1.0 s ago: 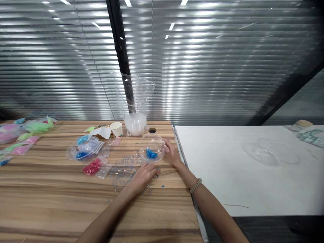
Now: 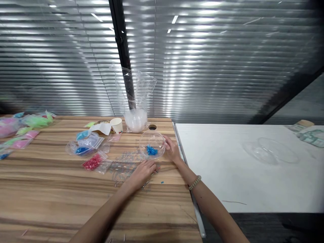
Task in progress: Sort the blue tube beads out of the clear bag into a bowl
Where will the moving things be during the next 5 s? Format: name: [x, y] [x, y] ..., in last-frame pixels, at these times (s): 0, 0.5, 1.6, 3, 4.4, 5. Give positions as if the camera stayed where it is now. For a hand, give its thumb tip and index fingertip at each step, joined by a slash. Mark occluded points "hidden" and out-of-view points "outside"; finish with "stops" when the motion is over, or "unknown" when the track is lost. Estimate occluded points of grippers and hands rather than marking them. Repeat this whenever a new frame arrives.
left hand: [155, 169]/[156, 172] [156, 170]/[160, 170] [157, 169]/[155, 172] [158, 169]/[153, 172] [159, 175]/[155, 179] [157, 171]/[157, 173]
right hand: [165, 143]/[162, 136] [165, 143]/[162, 136] [165, 143]/[161, 136] [166, 144]/[162, 137] [171, 142]/[166, 136] [173, 142]/[167, 137]

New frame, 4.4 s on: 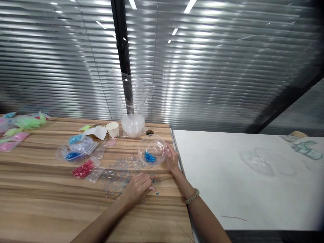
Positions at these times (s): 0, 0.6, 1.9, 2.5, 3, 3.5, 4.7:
left hand: [155, 186]/[150, 190] [153, 181]/[153, 183] [153, 181]/[153, 181] [145, 171]/[146, 173] [145, 168]/[145, 171] [144, 169]/[145, 172] [139, 162]/[139, 166]

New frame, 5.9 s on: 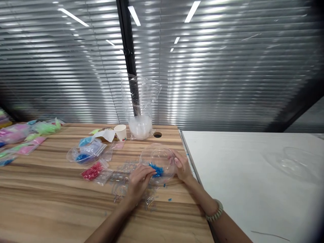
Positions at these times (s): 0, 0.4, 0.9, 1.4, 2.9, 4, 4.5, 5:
clear plastic bowl with blue beads: [158, 164] [159, 164] [169, 147] [168, 148] [167, 149] [167, 149] [171, 148] [169, 146]
left hand: [154, 172]/[157, 173] [148, 167]/[153, 162] [173, 207]/[170, 199] [164, 190]/[165, 196] [163, 183]/[162, 187] [161, 182]/[164, 183] [162, 183]/[163, 186] [149, 153]/[151, 155]
right hand: [175, 158]/[167, 151] [175, 158]/[167, 151] [187, 148]/[178, 152] [187, 149]/[178, 153] [186, 149]/[176, 154] [187, 149]/[176, 153] [190, 149]/[179, 151] [188, 148]/[178, 147]

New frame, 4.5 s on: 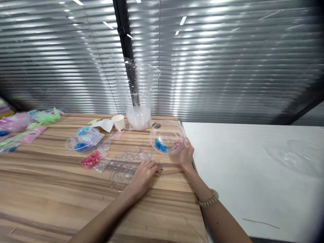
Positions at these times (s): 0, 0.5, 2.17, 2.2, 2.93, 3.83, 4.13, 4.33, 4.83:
clear plastic bowl with blue beads: [168, 138] [166, 136] [185, 130] [185, 130] hidden [208, 128] [204, 127] [204, 127] [201, 128]
left hand: [158, 172]/[159, 174] [144, 143]/[146, 145] [168, 149]/[171, 149] [169, 149]/[171, 149] [169, 149]/[171, 150] [186, 139]/[187, 138] [183, 144]/[184, 143] stops
right hand: [187, 140]/[176, 142] [185, 139]/[176, 138] [200, 136]/[191, 135] [200, 136]/[191, 135] unknown

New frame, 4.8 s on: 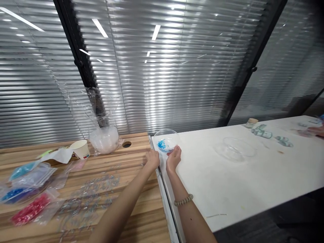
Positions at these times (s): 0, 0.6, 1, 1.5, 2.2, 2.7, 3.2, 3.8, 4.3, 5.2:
clear plastic bowl with blue beads: [166, 141] [165, 141] [165, 141] [164, 141] [149, 147] [148, 149] [146, 151] [143, 152] [141, 154] [101, 179]
left hand: [155, 158]/[156, 156] [155, 168]/[157, 167] [157, 171]/[159, 169] [157, 162]/[160, 164] [143, 143]/[148, 144] [143, 147]/[146, 150] [141, 151]/[144, 154] [123, 154]/[126, 155] [120, 163]/[123, 162] [84, 176]/[84, 180]
right hand: [177, 146]/[175, 145] [176, 146]/[174, 145] [176, 146]/[174, 145] [175, 146]/[172, 145] [162, 147]/[157, 144] [161, 148]/[157, 145] [160, 149]/[155, 146] [160, 149]/[154, 147] [158, 152]/[151, 149] [143, 157]/[137, 158]

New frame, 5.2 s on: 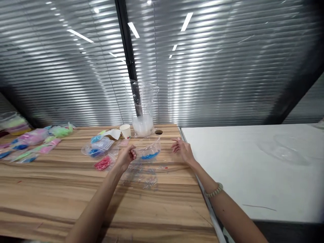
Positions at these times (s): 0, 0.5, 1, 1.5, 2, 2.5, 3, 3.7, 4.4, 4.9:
clear plastic bowl with blue beads: [147, 148] [143, 145] [131, 135] [115, 138] [81, 140] [64, 166] stops
pile of silvery clear tube beads: [140, 174] [140, 174] [140, 174] [140, 174] [140, 174] [140, 174] [140, 174] [147, 169] [148, 167] [150, 168]
left hand: [135, 145]/[134, 148] [135, 145]/[133, 151] [123, 141]/[125, 148] [109, 142]/[112, 148] [81, 145]/[88, 149] [71, 160]/[80, 161] [130, 174]/[125, 160] [145, 162]/[139, 151] [144, 157]/[141, 148] [152, 164]/[155, 154]
right hand: [179, 138]/[171, 140] [181, 138]/[179, 144] [177, 144]/[177, 140] [157, 162]/[156, 153] [158, 156]/[155, 151] [158, 157]/[156, 152] [159, 158]/[159, 151] [153, 151]/[158, 145] [162, 144]/[153, 146] [168, 166]/[166, 165]

